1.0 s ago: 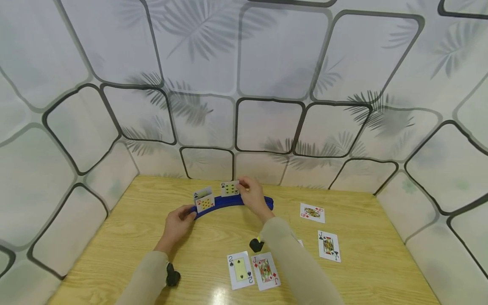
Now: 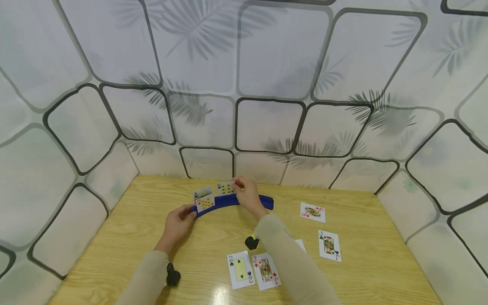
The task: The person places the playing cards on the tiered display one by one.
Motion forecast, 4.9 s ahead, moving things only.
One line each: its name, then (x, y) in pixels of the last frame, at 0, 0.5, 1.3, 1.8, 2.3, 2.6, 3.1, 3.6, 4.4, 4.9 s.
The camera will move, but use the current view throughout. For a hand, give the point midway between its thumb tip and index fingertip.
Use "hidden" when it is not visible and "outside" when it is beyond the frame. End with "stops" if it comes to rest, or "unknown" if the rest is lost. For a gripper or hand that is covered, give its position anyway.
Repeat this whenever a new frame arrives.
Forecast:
right hand: (232, 183) (232, 184) (233, 183) (239, 188) (240, 202) (243, 214) (242, 240) (243, 254) (243, 261) (243, 260)

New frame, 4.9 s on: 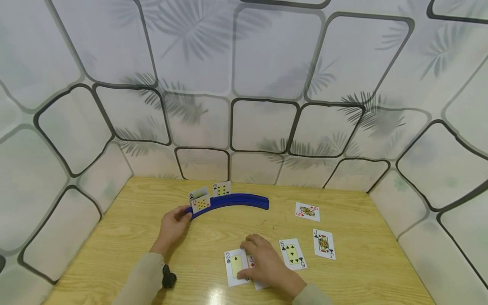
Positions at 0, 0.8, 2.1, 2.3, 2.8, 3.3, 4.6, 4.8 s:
two of spades card: (237, 267) (236, 263) (235, 228) (234, 223) (232, 212) (229, 206) (224, 197) (224, 197)
right hand: (238, 260) (238, 249) (240, 221) (240, 216) (238, 206) (236, 200) (229, 192) (229, 192)

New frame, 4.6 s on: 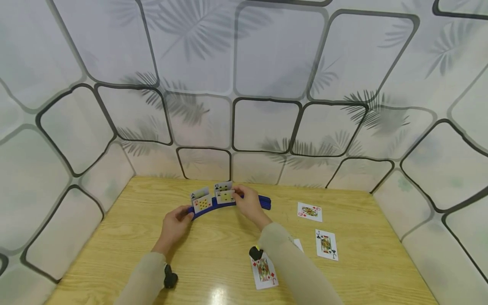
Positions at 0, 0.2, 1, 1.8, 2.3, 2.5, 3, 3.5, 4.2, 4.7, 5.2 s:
right hand: (231, 192) (230, 192) (231, 193) (230, 193) (230, 192) (232, 191) (240, 196) (250, 209) (260, 235) (265, 253) (267, 262)

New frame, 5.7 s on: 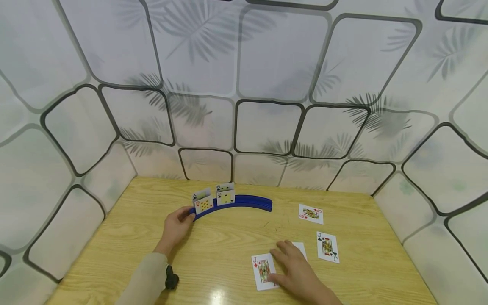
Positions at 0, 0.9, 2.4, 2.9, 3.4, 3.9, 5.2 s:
jack of diamonds card: (265, 271) (265, 271) (262, 224) (257, 211) (255, 203) (253, 195) (251, 190)
right hand: (268, 263) (268, 262) (267, 219) (262, 206) (260, 198) (258, 190) (255, 186)

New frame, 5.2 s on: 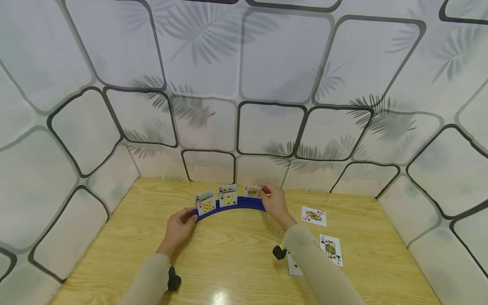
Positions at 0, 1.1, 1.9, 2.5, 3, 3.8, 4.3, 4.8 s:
right hand: (257, 188) (255, 188) (261, 188) (270, 199) (281, 212) (300, 239) (301, 252) (301, 255)

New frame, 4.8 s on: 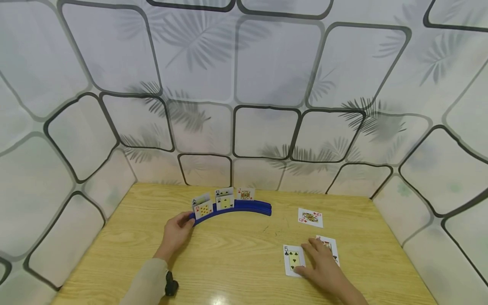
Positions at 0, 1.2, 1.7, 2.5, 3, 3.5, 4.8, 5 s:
black five playing card: (294, 260) (294, 257) (287, 250) (271, 228) (264, 221) (259, 212) (250, 201) (250, 201)
right hand: (298, 257) (297, 252) (294, 240) (279, 224) (272, 217) (266, 208) (257, 197) (256, 196)

